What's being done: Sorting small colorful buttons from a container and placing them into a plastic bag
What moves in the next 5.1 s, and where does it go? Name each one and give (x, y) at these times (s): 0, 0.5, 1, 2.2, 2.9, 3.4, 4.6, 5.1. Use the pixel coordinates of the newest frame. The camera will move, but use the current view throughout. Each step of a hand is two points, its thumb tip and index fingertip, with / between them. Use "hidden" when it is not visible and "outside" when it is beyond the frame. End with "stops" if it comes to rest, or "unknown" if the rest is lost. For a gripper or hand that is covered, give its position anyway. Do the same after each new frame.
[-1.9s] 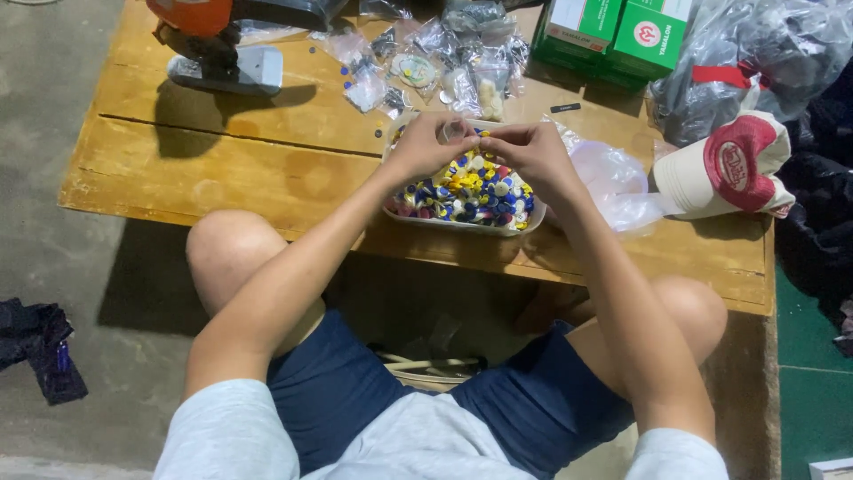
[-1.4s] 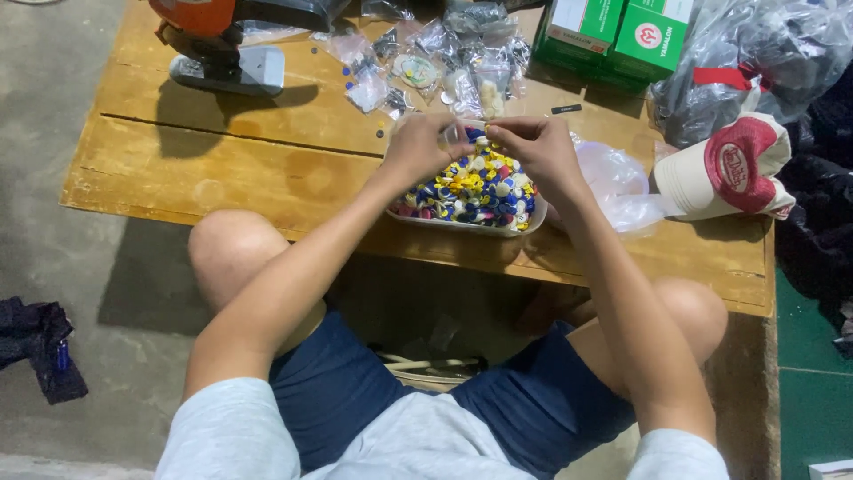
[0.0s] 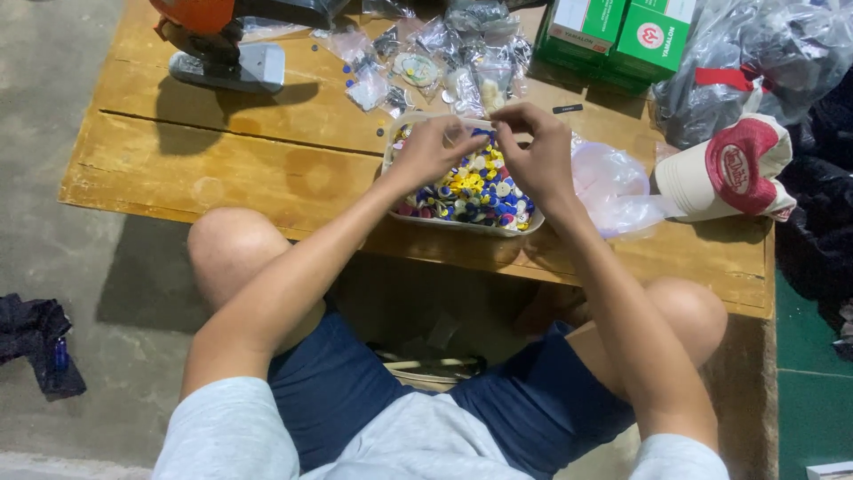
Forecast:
small clear plastic bag: (454, 136) (460, 154) (455, 156) (455, 142) (458, 149) (460, 151) (454, 126) (451, 124)
yellow button: hidden hidden (464, 175) (488, 126) hidden hidden hidden hidden
left hand: (487, 140)/(469, 149) (465, 174)/(458, 156) (458, 175)/(453, 160) (482, 166)/(460, 152) (487, 172)/(478, 149) (481, 175)/(474, 152) (464, 134)/(467, 123) (475, 149)/(448, 107)
right hand: (497, 126)/(490, 114) (473, 194)/(467, 182) (460, 185)/(461, 175) (489, 127)/(489, 119) (470, 151)/(460, 130) (478, 155)/(465, 125) (490, 138)/(493, 140) (473, 187)/(476, 185)

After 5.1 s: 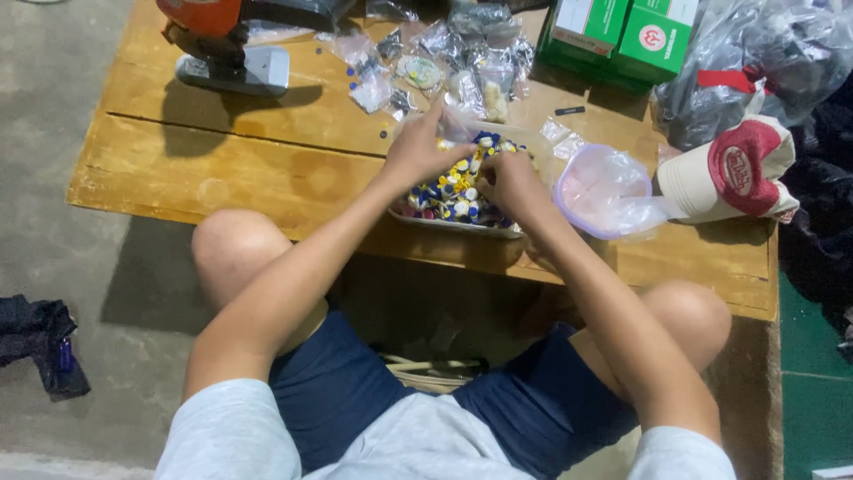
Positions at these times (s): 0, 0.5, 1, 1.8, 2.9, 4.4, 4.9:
small clear plastic bag: (454, 127) (456, 144) (456, 143) (461, 143) (468, 150) (450, 145) (451, 135)
yellow button: hidden (465, 168) (464, 163) (485, 135) hidden hidden hidden
left hand: (479, 151)/(451, 110) (461, 181)/(452, 152) (463, 176)/(451, 144) (474, 166)/(457, 139) (472, 167)/(469, 138) (456, 171)/(445, 151) (463, 161)/(447, 138)
right hand: (476, 189)/(479, 187) (463, 178)/(467, 167) (463, 170)/(461, 161) (484, 149)/(482, 134) (488, 151)/(477, 128) (481, 179)/(466, 167) (477, 154)/(473, 157)

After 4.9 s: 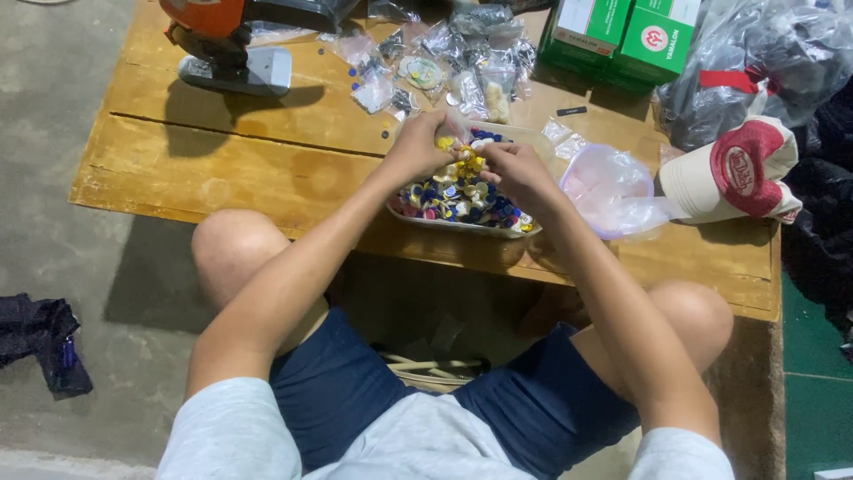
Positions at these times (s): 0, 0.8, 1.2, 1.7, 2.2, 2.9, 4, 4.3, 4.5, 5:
small clear plastic bag: (452, 135) (456, 137) (452, 133) (464, 150) (464, 154) (463, 158) (462, 157) (465, 165) (468, 163) (466, 142)
yellow button: (476, 161) (470, 154) (479, 148) (484, 139) hidden hidden hidden hidden hidden hidden
left hand: (464, 160)/(448, 137) (469, 156)/(465, 145) (464, 148)/(460, 136) (469, 178)/(468, 139) (472, 179)/(463, 152) (466, 181)/(465, 152) (474, 180)/(469, 151) (478, 194)/(487, 159) (483, 193)/(491, 152) (483, 161)/(485, 129)
right hand: (478, 154)/(474, 157) (467, 148)/(471, 149) (486, 142)/(482, 138) (489, 155)/(479, 132) (484, 159)/(473, 138) (486, 163)/(472, 123) (483, 154)/(470, 144) (474, 176)/(467, 162) (475, 167)/(471, 158) (505, 121)/(501, 117)

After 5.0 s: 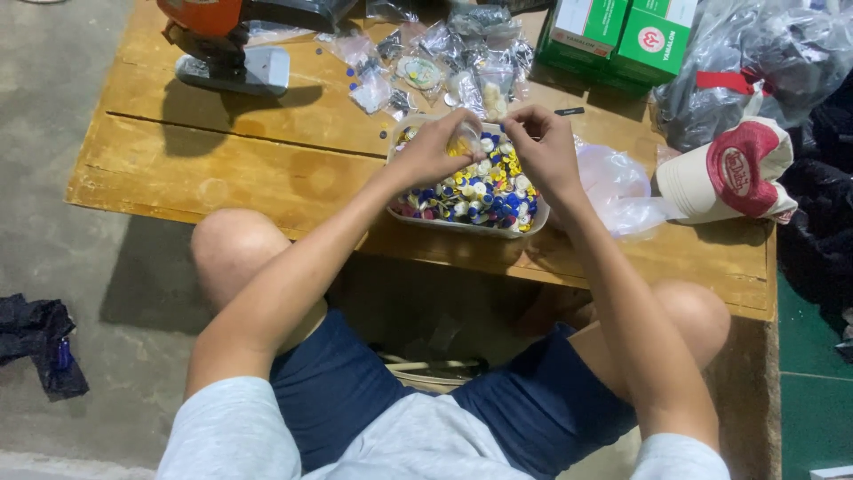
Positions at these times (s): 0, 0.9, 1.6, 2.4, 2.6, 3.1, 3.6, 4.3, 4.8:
small clear plastic bag: (464, 143) (451, 157) (460, 166) (449, 145) (443, 139) (455, 162) (443, 149) (442, 162) (443, 160)
left hand: (481, 161)/(483, 129) (455, 169)/(450, 161) (454, 186)/(467, 163) (451, 160)/(448, 152) (445, 151)/(444, 138) (448, 183)/(464, 160) (436, 167)/(448, 148) (433, 174)/(441, 156) (447, 175)/(445, 161)
right hand: (503, 121)/(499, 118) (502, 173)/(490, 167) (501, 178)/(498, 172) (481, 174)/(469, 170) (486, 168)/(471, 162) (487, 169)/(477, 164) (488, 179)/(487, 173) (450, 184)/(453, 162) (456, 176)/(452, 167)

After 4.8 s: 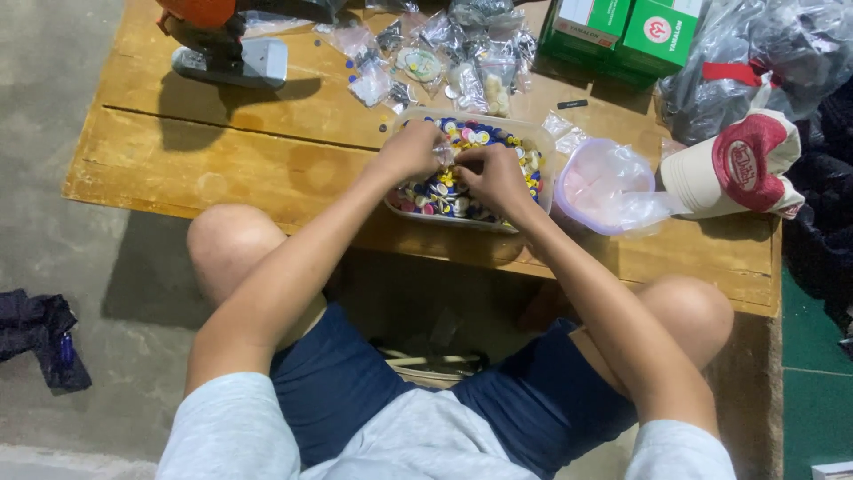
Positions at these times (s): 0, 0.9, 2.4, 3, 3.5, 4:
small clear plastic bag: (444, 153) (446, 131) (451, 124) (458, 134) (458, 142) (459, 148)
left hand: (448, 168)/(445, 154) (463, 140)/(456, 136) (460, 138)/(456, 131) (478, 150)/(474, 137) (455, 159)/(466, 131) (454, 160)/(462, 145)
right hand: (457, 170)/(452, 161) (461, 148)/(460, 139) (468, 136)/(471, 130) (482, 131)/(476, 130) (499, 135)/(487, 142) (470, 156)/(473, 149)

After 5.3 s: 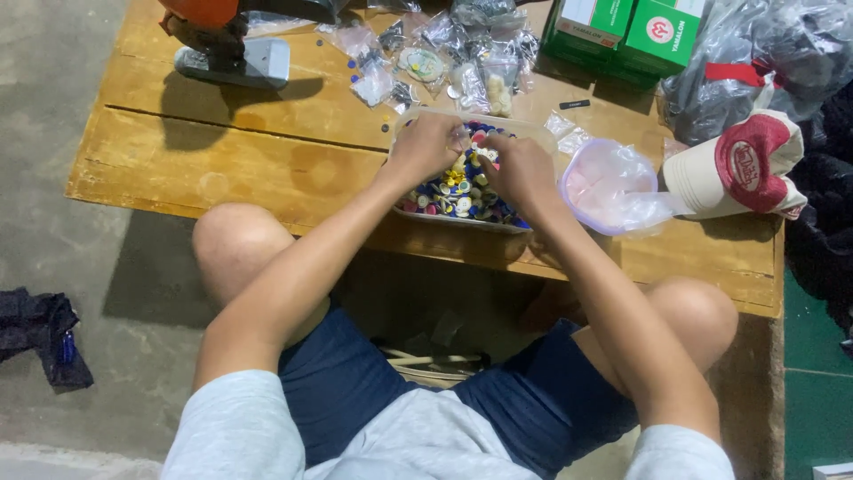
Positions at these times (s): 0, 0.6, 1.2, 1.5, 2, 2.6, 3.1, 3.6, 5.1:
small clear plastic bag: (458, 139) (472, 144) (461, 160) (456, 158) (462, 157) (452, 129) (468, 133) (474, 132) (470, 151)
bunch of yellow buttons: hidden (492, 160) hidden hidden hidden (473, 143) (489, 146) stops
left hand: (464, 147)/(462, 140) (481, 149)/(488, 144) (451, 171)/(469, 159) (442, 163)/(455, 154) (446, 165)/(458, 158) (473, 133)/(467, 125) (489, 133)/(493, 122) (495, 137)/(505, 127) (483, 175)/(474, 151)
right hand: (480, 160)/(479, 148) (485, 138)/(481, 147) (477, 169)/(478, 165) (489, 163)/(489, 157) (482, 167)/(479, 156) (475, 149)/(475, 153) (501, 139)/(500, 150) (497, 130)/(500, 140) (498, 156)/(500, 106)

